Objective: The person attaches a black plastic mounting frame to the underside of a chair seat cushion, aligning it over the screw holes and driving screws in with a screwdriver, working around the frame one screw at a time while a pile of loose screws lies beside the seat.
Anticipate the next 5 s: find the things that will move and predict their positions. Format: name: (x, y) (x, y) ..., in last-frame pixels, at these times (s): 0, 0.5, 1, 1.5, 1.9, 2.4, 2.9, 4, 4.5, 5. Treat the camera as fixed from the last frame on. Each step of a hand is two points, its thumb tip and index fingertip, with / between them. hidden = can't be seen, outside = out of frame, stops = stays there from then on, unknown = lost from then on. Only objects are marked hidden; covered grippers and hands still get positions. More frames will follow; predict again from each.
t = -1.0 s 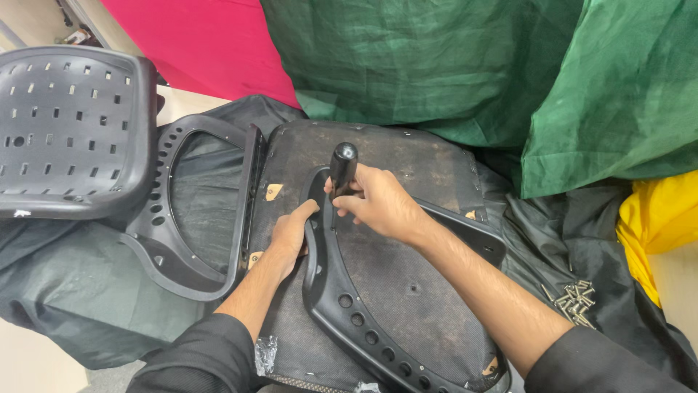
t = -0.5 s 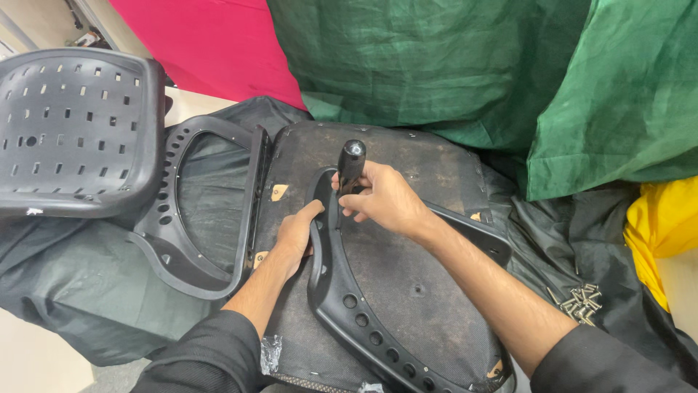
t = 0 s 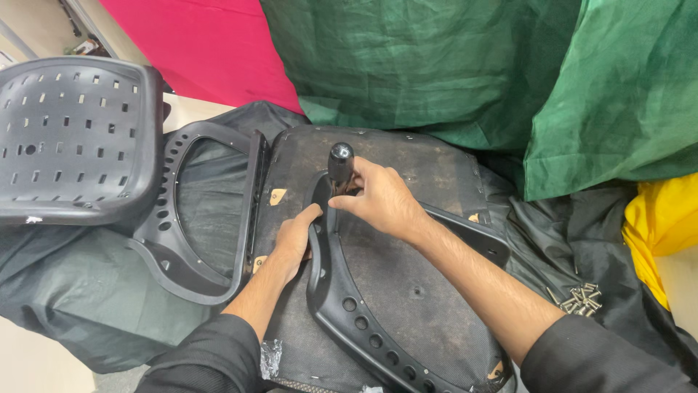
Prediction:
right hand: (332, 203)/(337, 177) (333, 211)/(330, 200) (342, 209)/(332, 194) (322, 208)/(334, 188) (335, 200)/(325, 185) (325, 208)/(334, 188) (331, 209)/(324, 197) (328, 208)/(331, 195) (335, 205)/(324, 193) (329, 210)/(341, 196)

